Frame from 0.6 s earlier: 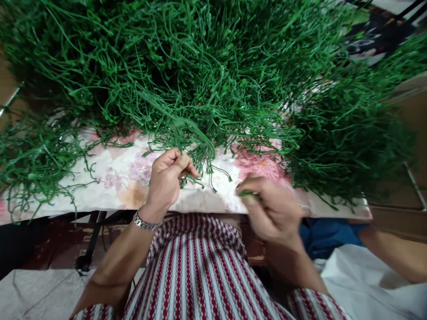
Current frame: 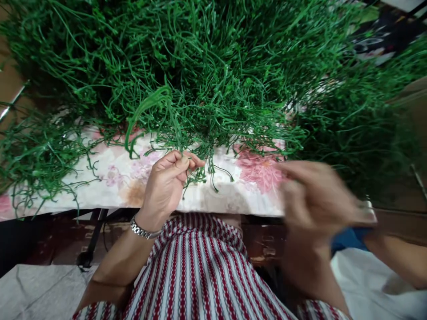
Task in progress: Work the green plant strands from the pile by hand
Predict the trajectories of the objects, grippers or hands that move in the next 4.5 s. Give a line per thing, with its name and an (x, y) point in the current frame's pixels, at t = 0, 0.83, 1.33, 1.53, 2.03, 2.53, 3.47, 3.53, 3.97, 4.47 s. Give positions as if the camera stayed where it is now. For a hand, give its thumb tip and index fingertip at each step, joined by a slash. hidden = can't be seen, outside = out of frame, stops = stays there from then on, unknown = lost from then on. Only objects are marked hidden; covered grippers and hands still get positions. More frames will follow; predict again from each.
green plant sprig: (163, 111) (78, 102) hidden hidden hidden hidden hidden hidden hidden hidden
tangled clump of green strands: hidden hidden hidden hidden (221, 121) (207, 142) (187, 140) stops
short green strand: hidden hidden hidden hidden hidden (202, 199) (192, 208) (195, 210) (202, 230) hidden
left hand: (190, 157)/(190, 166) (104, 147)/(108, 155) unknown
right hand: (284, 181)/(283, 160) (275, 191)/(264, 184) (374, 156)/(391, 134) (366, 150)/(360, 134) (243, 126)/(239, 133) (218, 167)/(218, 144) (207, 204)/(202, 206) (209, 206)/(205, 208) (215, 223)/(211, 224) (342, 158)/(347, 150)

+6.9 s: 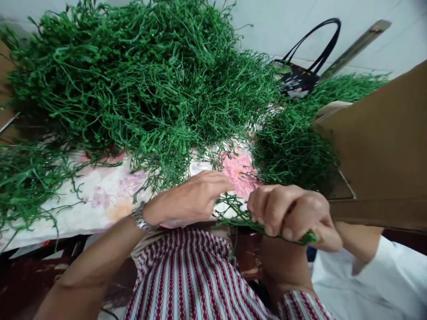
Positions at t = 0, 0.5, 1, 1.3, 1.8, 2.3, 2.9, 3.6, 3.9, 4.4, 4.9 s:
branched green plant sprig: (248, 222) (308, 246) (204, 233) (171, 206) (140, 215) (138, 216) (137, 217) (138, 223) (184, 230) (182, 207) (186, 202)
left hand: (221, 194)/(237, 201) (303, 214)/(311, 202) (153, 251)/(164, 240) (155, 208)/(166, 194) (192, 196)/(195, 194) (186, 202)/(195, 200) (186, 205)/(192, 203) (184, 215)/(190, 218) (180, 224)/(188, 231) (175, 204)/(177, 206) (179, 203)/(183, 206)

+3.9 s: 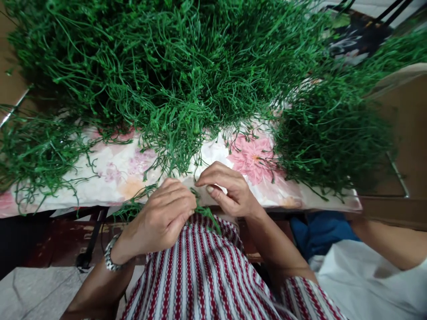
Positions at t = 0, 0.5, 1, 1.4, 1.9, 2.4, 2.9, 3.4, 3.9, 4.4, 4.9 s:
branched green plant sprig: (193, 212) (193, 188) (197, 183) (202, 184) (204, 193) (205, 227) (191, 200) (194, 201) (198, 209) (194, 207) (193, 205)
small green stem pieces: hidden hidden hidden hidden hidden hidden (230, 184) (209, 193) (220, 198) (213, 193) (213, 189)
left hand: (189, 206)/(197, 213) (185, 184)/(187, 187) (189, 183)/(194, 188) (194, 186)/(199, 191) (185, 193)/(192, 203) (182, 226)/(186, 238) (191, 196)/(192, 203) (196, 192)/(197, 198) (203, 201)/(204, 208) (198, 198)/(199, 202) (199, 193)/(202, 196)
right hand: (210, 189)/(196, 186) (176, 147)/(161, 142) (215, 188)/(202, 166) (208, 186)/(203, 181) (212, 195)/(214, 199) (215, 233)/(220, 237) (227, 187)/(225, 195) (199, 200)/(203, 198) (209, 210)/(212, 210) (208, 199)/(208, 201) (207, 194)/(206, 193)

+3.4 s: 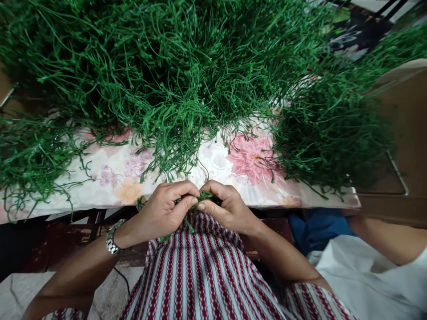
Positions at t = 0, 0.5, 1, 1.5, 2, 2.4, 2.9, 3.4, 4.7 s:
branched green plant sprig: (193, 204) (198, 213) (193, 211) (192, 209) (190, 210) (192, 211) (182, 236) (167, 227) (191, 202)
small green stem pieces: (208, 196) (220, 201) (213, 196) (212, 191) (215, 194) (214, 199) (212, 224) (322, 177) hidden
left hand: (195, 196)/(196, 202) (203, 204)/(203, 212) (197, 201)/(198, 206) (198, 196)/(201, 199) (197, 196)/(201, 200) (197, 197)/(199, 204) (196, 219)/(193, 228) (177, 204)/(174, 211) (205, 181)/(204, 182)
right hand: (198, 204)/(203, 201) (209, 214)/(211, 214) (208, 202)/(208, 204) (206, 197)/(205, 196) (208, 200)/(207, 200) (204, 202)/(205, 202) (207, 233)/(211, 230) (305, 174)/(298, 177) (204, 207)/(204, 159)

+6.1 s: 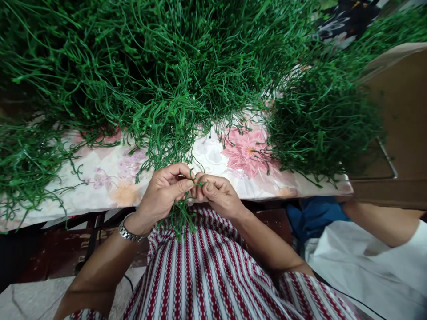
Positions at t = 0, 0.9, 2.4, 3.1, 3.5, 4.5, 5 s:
branched green plant sprig: (181, 206) (179, 213) (180, 194) (174, 188) (167, 199) (167, 194) (173, 186)
left hand: (196, 180)/(192, 181) (191, 182)/(187, 189) (182, 172)/(188, 161) (174, 194)/(176, 188) (167, 191)/(165, 195) (171, 189)/(174, 195) (173, 184)/(179, 188)
right hand: (206, 185)/(202, 200) (196, 205)/(197, 214) (195, 175)/(191, 178) (176, 177)/(186, 186) (174, 190)/(175, 187) (177, 188)/(171, 184) (186, 181)/(176, 177)

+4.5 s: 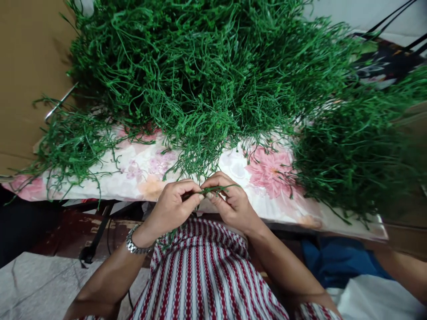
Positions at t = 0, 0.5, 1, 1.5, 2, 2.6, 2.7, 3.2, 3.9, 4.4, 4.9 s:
branched green plant sprig: (197, 197) (202, 192) (212, 211) (221, 282) (222, 265) (213, 223) (213, 222) (214, 219) (213, 200) (212, 191) (216, 250)
left hand: (201, 194)/(203, 201) (203, 190)/(207, 195) (208, 207)/(209, 218) (208, 260)/(204, 284) (210, 251)/(203, 267) (203, 218)/(207, 228) (204, 218)/(209, 227) (206, 213)/(205, 224) (212, 200)/(213, 209) (212, 189)/(213, 195) (202, 231)/(201, 249)
right hand: (208, 194)/(202, 189) (215, 190)/(207, 184) (216, 217)/(222, 222) (230, 282)/(242, 288) (230, 267)/(245, 264) (220, 221)/(224, 231) (219, 219)/(218, 224) (219, 222)/(224, 225) (238, 200)/(233, 203) (223, 191)/(218, 197) (251, 244)/(252, 255)

